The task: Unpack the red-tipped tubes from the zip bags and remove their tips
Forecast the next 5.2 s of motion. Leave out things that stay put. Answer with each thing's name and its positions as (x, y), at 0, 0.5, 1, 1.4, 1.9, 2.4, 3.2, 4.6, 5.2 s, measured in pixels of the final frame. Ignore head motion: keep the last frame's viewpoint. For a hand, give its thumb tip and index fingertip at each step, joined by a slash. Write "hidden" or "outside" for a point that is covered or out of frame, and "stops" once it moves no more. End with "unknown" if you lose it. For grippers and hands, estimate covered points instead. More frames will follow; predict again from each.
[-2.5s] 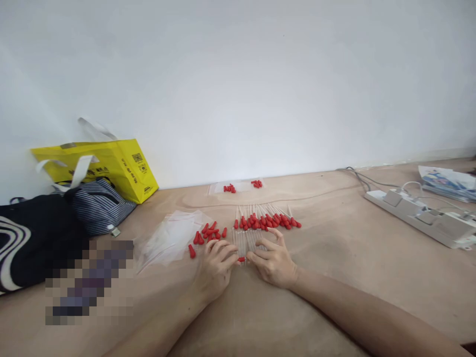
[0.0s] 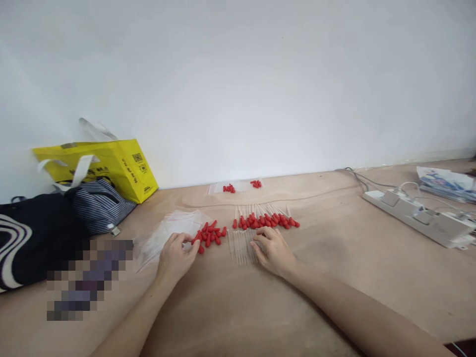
red rubber tip: (234, 224) (234, 224) (235, 225) (233, 233) (230, 249) (237, 253) (225, 255) (200, 242) hidden
clear glass tube: (236, 212) (236, 212) (236, 211) (232, 210) (241, 244) (245, 251) (250, 248) (243, 246) hidden
left hand: (198, 241)/(194, 243) (188, 234)/(189, 237) (236, 220)/(231, 227) (233, 219)/(230, 228) (226, 250)/(229, 251) (237, 255)/(243, 249) (220, 254)/(226, 253) (206, 244)/(207, 234) (243, 217)/(237, 226)
right hand: (254, 242)/(253, 244) (264, 242)/(262, 244) (262, 244)/(259, 246) (262, 244)/(258, 246) (253, 249)/(245, 236) (249, 251)/(242, 251) (257, 249)/(253, 249) (239, 253)/(244, 252) (266, 243)/(264, 245)

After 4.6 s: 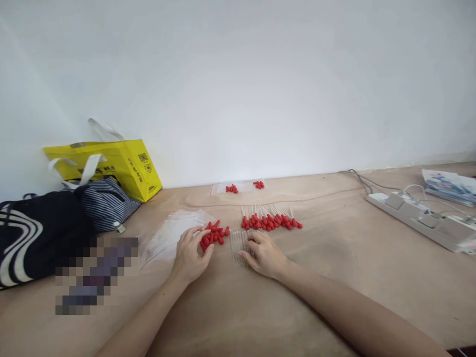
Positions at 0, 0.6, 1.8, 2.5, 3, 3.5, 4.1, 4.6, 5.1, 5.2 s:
red rubber tip: hidden (242, 219) (239, 253) (240, 258) (208, 232) (202, 237) hidden hidden hidden hidden
clear glass tube: hidden (242, 209) (248, 252) (249, 258) (253, 237) (246, 244) hidden hidden hidden hidden
red rubber tip: hidden hidden hidden hidden hidden hidden (243, 222) (235, 234) (224, 249) (230, 252)
clear glass tube: hidden hidden hidden hidden hidden hidden (243, 212) (243, 210) (240, 245) (241, 250)
left hand: (209, 243)/(211, 233) (245, 217)/(240, 226) (238, 255)/(243, 250) (231, 255)/(235, 260) (205, 238)/(212, 230) (205, 239)/(200, 239) (225, 227)/(224, 232) (244, 216)/(240, 217) (231, 248)/(227, 250) (234, 253)/(231, 255)
right hand: (242, 253)/(246, 252) (268, 243)/(266, 245) (250, 252)/(244, 251) (256, 255)/(251, 258) (261, 246)/(247, 238) (251, 243)/(246, 248) (252, 252)/(256, 254) (263, 246)/(264, 252) (253, 252)/(246, 236) (247, 255)/(240, 241)

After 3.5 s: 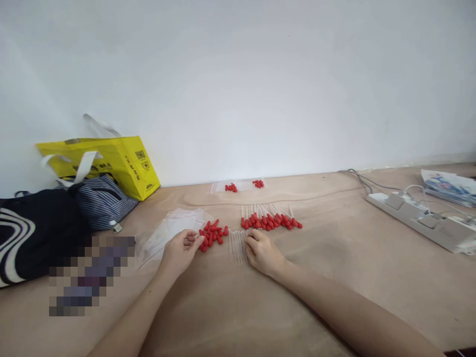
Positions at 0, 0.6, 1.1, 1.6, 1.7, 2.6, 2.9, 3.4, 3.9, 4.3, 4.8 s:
red rubber tip: hidden (243, 222) (234, 234) (223, 249) (229, 252) (239, 259) (220, 254) (196, 237) hidden hidden hidden
clear glass tube: hidden (243, 211) (243, 209) (239, 245) (241, 250) (248, 259) (263, 243) (253, 233) (250, 245) hidden hidden
red rubber tip: hidden hidden hidden hidden hidden hidden hidden hidden hidden (261, 221) (257, 230)
left hand: (204, 239)/(199, 238) (224, 227)/(223, 231) (244, 215)/(240, 216) (230, 248)/(227, 250) (233, 253)/(230, 255) (235, 257)/(241, 259) (218, 250)/(223, 250) (199, 236)/(196, 230) (215, 244)/(217, 241) (223, 247)/(225, 249) (226, 247)/(227, 250)
right hand: (250, 243)/(245, 248) (251, 252)/(255, 254) (263, 246)/(264, 252) (252, 252)/(246, 236) (247, 255)/(239, 241) (249, 256)/(245, 260) (263, 243)/(260, 243) (262, 239)/(251, 238) (244, 256)/(247, 249) (257, 220)/(259, 221) (260, 213)/(261, 220)

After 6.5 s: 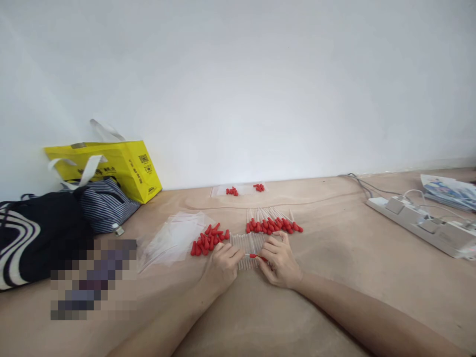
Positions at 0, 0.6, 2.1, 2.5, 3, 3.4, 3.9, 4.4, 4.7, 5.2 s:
red rubber tip: (254, 256) (275, 238) hidden (284, 234) stops
clear glass tube: (245, 256) (231, 237) (230, 251) hidden hidden hidden hidden hidden hidden hidden
red rubber tip: hidden hidden (274, 218) (258, 257) (257, 259) (264, 256) (291, 235) (289, 235) (287, 235) hidden
clear glass tube: hidden hidden (270, 211) (249, 258) (247, 260) (242, 255) (230, 238) (238, 244) hidden hidden
left hand: (237, 255)/(242, 260) (225, 239)/(231, 241) (227, 245)/(228, 246) (246, 257)/(249, 254) (242, 257)/(244, 262) (236, 254)/(238, 260) (225, 241)/(229, 240) (239, 245)/(239, 239) (246, 234)/(242, 230) (257, 228)/(253, 233)
right hand: (259, 259)/(261, 263) (279, 239)/(275, 239) (272, 218)/(275, 224) (261, 257)/(264, 258) (257, 260)/(259, 262) (266, 255)/(266, 259) (288, 236)/(290, 237) (288, 237)/(291, 237) (287, 237)/(291, 238) (287, 233)/(290, 238)

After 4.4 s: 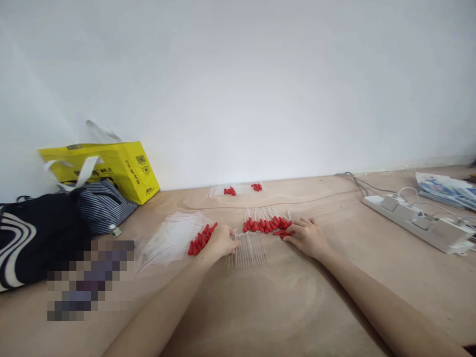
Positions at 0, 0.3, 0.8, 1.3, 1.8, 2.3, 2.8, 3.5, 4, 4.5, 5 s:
red rubber tip: hidden (246, 227) (250, 224) (235, 255) (241, 260) (239, 262) (199, 234) hidden hidden hidden hidden
clear glass tube: hidden (245, 215) (254, 213) (249, 251) (249, 259) (247, 261) (255, 235) (250, 246) hidden hidden hidden
red rubber tip: hidden hidden hidden hidden hidden hidden hidden hidden (246, 224) (247, 221) (235, 258)
clear glass tube: hidden hidden hidden hidden hidden hidden hidden hidden (247, 213) (254, 212) (248, 255)
left hand: (237, 245)/(236, 239) (243, 234)/(240, 229) (254, 227)/(250, 232) (232, 257)/(232, 257) (238, 259)/(241, 262) (231, 260)/(236, 264) (199, 237)/(204, 230) (191, 233)/(189, 232) (248, 224)/(241, 228) (246, 223)/(243, 228) (230, 260)/(230, 261)
right hand: (285, 236)/(288, 236) (284, 236)/(287, 237) (283, 232)/(286, 237) (253, 251)/(247, 245) (253, 257)/(253, 261) (256, 259)/(254, 262) (263, 243)/(251, 238) (251, 249)/(249, 249) (271, 239)/(266, 241) (271, 239)/(266, 240) (252, 254)/(245, 249)

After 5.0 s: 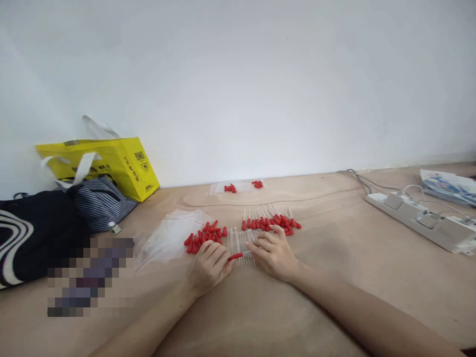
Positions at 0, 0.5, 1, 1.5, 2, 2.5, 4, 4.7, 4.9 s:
red rubber tip: (236, 256) (241, 254) (241, 257) (237, 257) (204, 229) (189, 236) hidden hidden hidden
clear glass tube: (249, 253) (249, 253) (250, 257) (247, 256) (254, 232) (244, 241) hidden hidden hidden
red-tipped glass tube: hidden hidden hidden hidden hidden (244, 222) (236, 205) (242, 248) (243, 251)
left hand: (230, 258)/(230, 259) (237, 255)/(243, 255) (231, 257)/(240, 259) (225, 255)/(235, 257) (201, 237)/(208, 228) (191, 232)/(190, 229) (235, 211)/(235, 215) (238, 251)/(241, 245) (237, 252)/(241, 251)
right hand: (253, 252)/(246, 247) (256, 251)/(250, 255) (257, 254)/(252, 258) (262, 252)/(257, 255) (261, 242)/(248, 235) (248, 247)/(244, 251) (271, 242)/(268, 245) (248, 249)/(244, 248) (253, 250)/(246, 251)

